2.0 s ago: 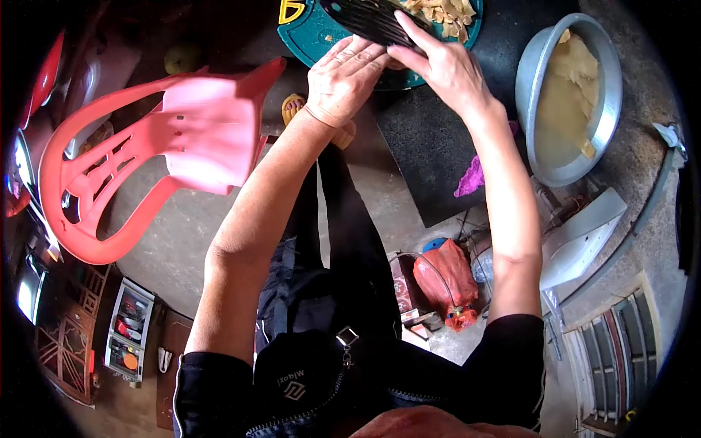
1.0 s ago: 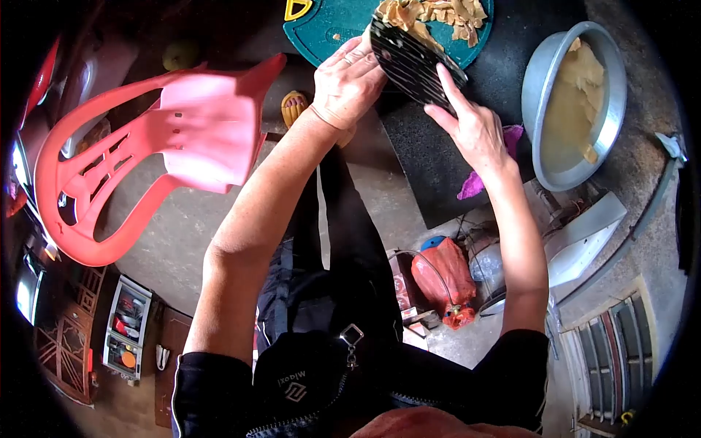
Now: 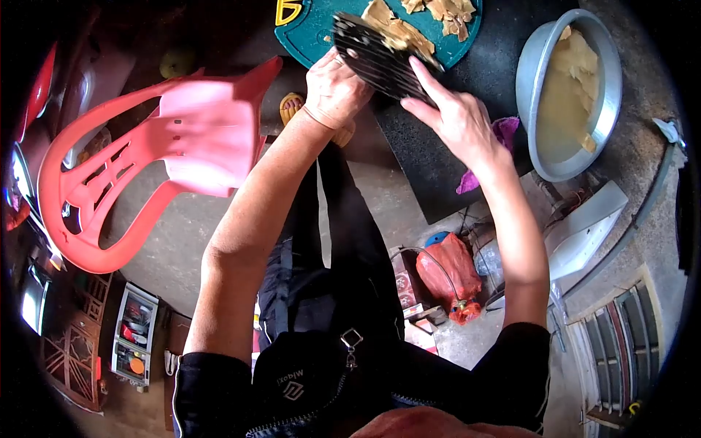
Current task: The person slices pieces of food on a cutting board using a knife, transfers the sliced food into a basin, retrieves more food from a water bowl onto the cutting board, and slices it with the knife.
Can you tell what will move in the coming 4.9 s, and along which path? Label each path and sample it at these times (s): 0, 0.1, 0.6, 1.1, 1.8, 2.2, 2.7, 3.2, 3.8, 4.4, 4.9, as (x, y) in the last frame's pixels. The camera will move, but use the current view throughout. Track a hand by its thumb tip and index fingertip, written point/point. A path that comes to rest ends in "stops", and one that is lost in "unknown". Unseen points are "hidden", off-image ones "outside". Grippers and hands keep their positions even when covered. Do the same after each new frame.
black ribbed cleaver: (383, 60) (365, 48) (374, 24) (398, 65) (374, 28) (403, 30) (418, 83) (409, 66) (389, 27) (377, 38) (384, 27)
pale yellow bamboo shoot chunk: (394, 27) (392, 26) (394, 28) (397, 30) (377, 33) (366, 36) (387, 25) (385, 20) (376, 31) (382, 32) (388, 32)
left hand: (371, 77)/(380, 65) (369, 76)/(378, 67) (374, 71)/(381, 60) (381, 77)/(389, 66) (382, 70)/(383, 66) (386, 63)/(397, 56) (380, 69)/(387, 61) (379, 70)/(391, 57) (384, 65)/(395, 58) (377, 72)/(381, 67) (385, 62)/(402, 54)
right hand: (406, 104)/(416, 58) (393, 89)/(402, 43) (393, 64)/(404, 22) (413, 118)/(429, 74) (394, 71)/(411, 34) (416, 68)/(431, 33) (416, 129)/(439, 90) (408, 108)/(434, 68) (411, 60)/(422, 27) (389, 84)/(413, 42) (415, 12)/outside

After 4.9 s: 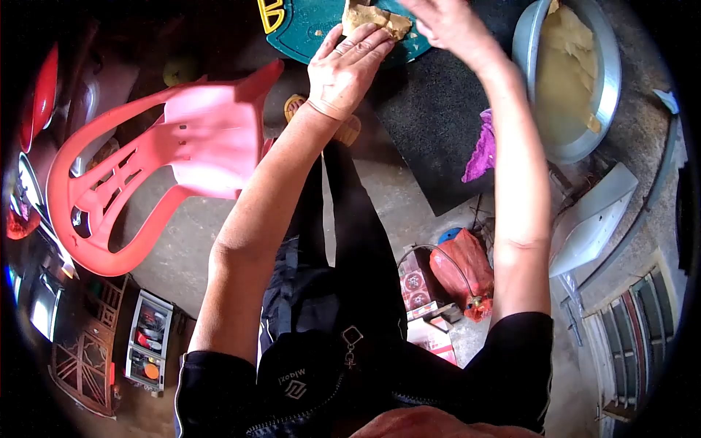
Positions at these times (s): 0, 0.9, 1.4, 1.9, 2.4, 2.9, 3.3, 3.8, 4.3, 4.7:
black ribbed cleaver: (370, 16) outside (376, 9) (429, 1) outside outside (374, 43) (365, 21) (387, 22) (374, 41)
pale yellow bamboo shoot chunk: (375, 22) (362, 16) (350, 15) outside outside (354, 9) (346, 0) outside outside (341, 2)
left hand: (375, 51)/(391, 42) (365, 47)/(371, 20) (344, 51)/(358, 22) (330, 8)/outside (226, 15)/outside (340, 44)/(359, 8) (347, 49)/(357, 32) (347, 45)/(355, 28) (348, 39)/(354, 22) (350, 49)/(355, 30)
right hand: outside (409, 12)/(403, 46) (397, 28)/(397, 50) (460, 40)/(449, 71) (420, 5)/(419, 37) (438, 17)/(435, 44) (399, 87)/(403, 42) (387, 64)/(392, 17) (403, 61)/(414, 26) (405, 81)/(407, 44)

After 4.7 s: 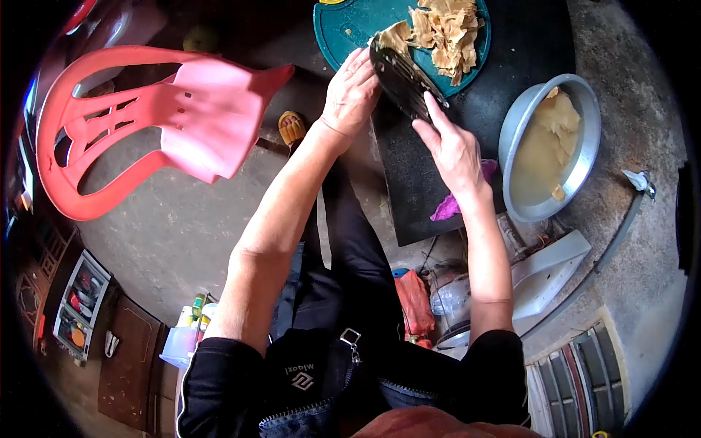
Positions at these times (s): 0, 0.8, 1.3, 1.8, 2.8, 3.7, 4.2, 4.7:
black ribbed cleaver: (405, 82) (397, 62) (394, 31) (397, 74) (381, 39) (380, 53) (379, 40) (404, 47)
left hand: (381, 81)/(392, 67) (379, 82)/(389, 72) (379, 80)/(392, 68) (376, 82)/(386, 75) (379, 82)/(386, 73) (374, 81)/(385, 70) (375, 80)/(385, 66) (387, 55)/(401, 35)
right hand: (418, 121)/(429, 93) (400, 103)/(419, 69) (397, 70)/(417, 43) (414, 117)/(426, 88) (384, 74)/(407, 45) (391, 96)/(407, 61) (390, 78)/(406, 47) (412, 82)/(421, 61)

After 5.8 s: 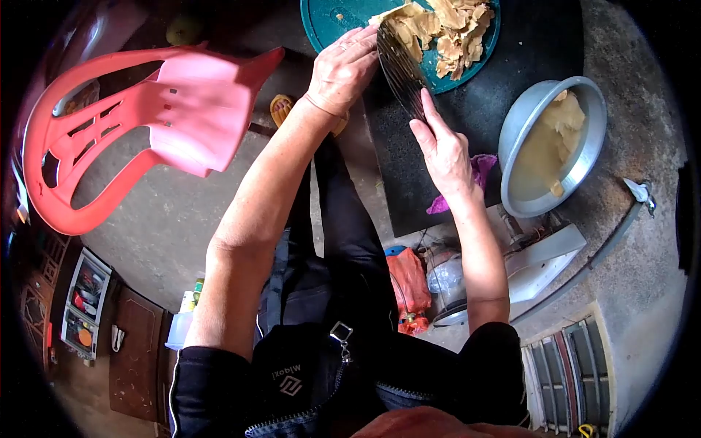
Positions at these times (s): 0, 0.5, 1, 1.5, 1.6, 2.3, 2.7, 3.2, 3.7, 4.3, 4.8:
black ribbed cleaver: (402, 68) (391, 50) (405, 30) (418, 60) (406, 71) (382, 32) (380, 20) (405, 58) (379, 34) (392, 11) (387, 38)
pale yellow bamboo shoot chunk: (394, 24) (407, 26) (380, 20) (387, 27) (392, 22) hidden hidden (391, 20) hidden hidden (406, 27)
left hand: (375, 58)/(386, 47) (375, 62)/(386, 49) (381, 55)/(394, 43) (383, 57)/(395, 45) (378, 60)/(389, 48) (375, 62)/(386, 51) (380, 59)/(390, 48) (373, 56)/(389, 41) (371, 62)/(380, 51) (380, 46)/(388, 30) (378, 50)/(391, 36)
right hand: (411, 123)/(426, 89) (389, 96)/(414, 64) (409, 65)/(425, 44) (431, 114)/(433, 94) (419, 124)/(433, 96) (393, 77)/(414, 40) (391, 60)/(412, 24) (423, 109)/(435, 76) (392, 77)/(409, 41) (404, 45)/(415, 19) (394, 82)/(414, 53)

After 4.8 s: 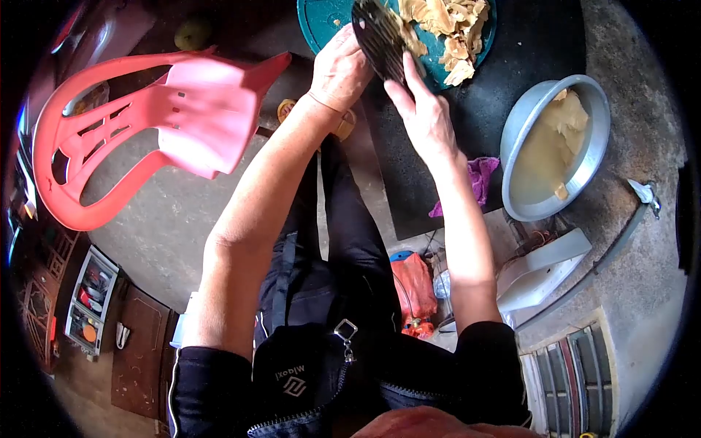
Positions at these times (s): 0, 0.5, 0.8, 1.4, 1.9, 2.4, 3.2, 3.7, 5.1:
black ribbed cleaver: (382, 42) (437, 35) (427, 57) (463, 45) (393, 51) (396, 55) (462, 33) (462, 40) (440, 62)
pale yellow bamboo shoot chunk: (403, 31) (401, 32) (408, 40) (402, 53) (310, 6) (320, 25) (404, 41) (404, 41) (390, 37)
left hand: (374, 54)/(387, 40) (380, 43)/(393, 31) (402, 68)/(419, 55) (401, 55)/(402, 33) (303, 12)/(295, 3) (309, 22)/(297, 16) outside (398, 14)/outside (371, 70)/(376, 57)
right hand: (390, 85)/(410, 56) (457, 51)/(443, 81) (444, 87)/(428, 103) (468, 44)/(459, 61) (429, 84)/(417, 113) (425, 85)/(426, 106) (474, 84)/(456, 100) (471, 94)/(460, 88) (448, 116)/(451, 94)

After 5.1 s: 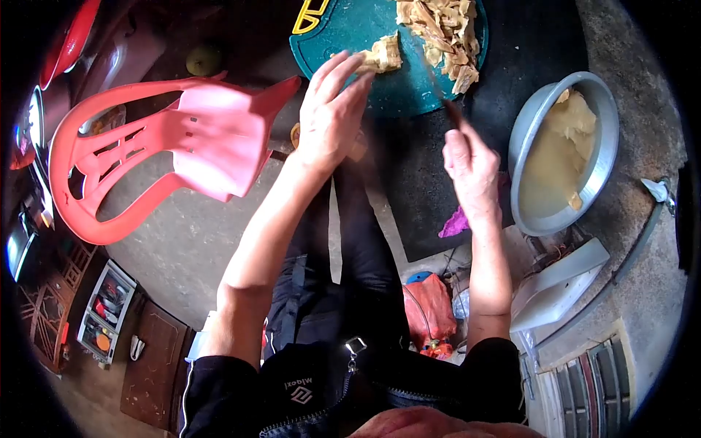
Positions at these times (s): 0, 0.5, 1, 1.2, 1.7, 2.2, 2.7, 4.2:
black ribbed cleaver: (433, 77) (402, 106) (392, 93) (399, 100) (440, 103) (434, 94) (446, 90) (430, 51)
pale yellow bamboo shoot chunk: (380, 56) (383, 50) (379, 42) (379, 44) (381, 43) (391, 45) (389, 46) (395, 104)
left hand: (364, 91)/(367, 78) (358, 86)/(366, 72) (354, 91)/(361, 79) (360, 87)/(366, 76) (379, 63)/(385, 48) (390, 69)/(394, 56) (384, 65)/(394, 51) (397, 102)/(402, 91)
right hand: (444, 132)/(447, 109) (404, 158)/(426, 124) (392, 142)/(415, 107) (400, 148)/(424, 116) (436, 156)/(458, 131) (437, 145)/(455, 119) (450, 147)/(455, 126) (407, 110)/(415, 95)

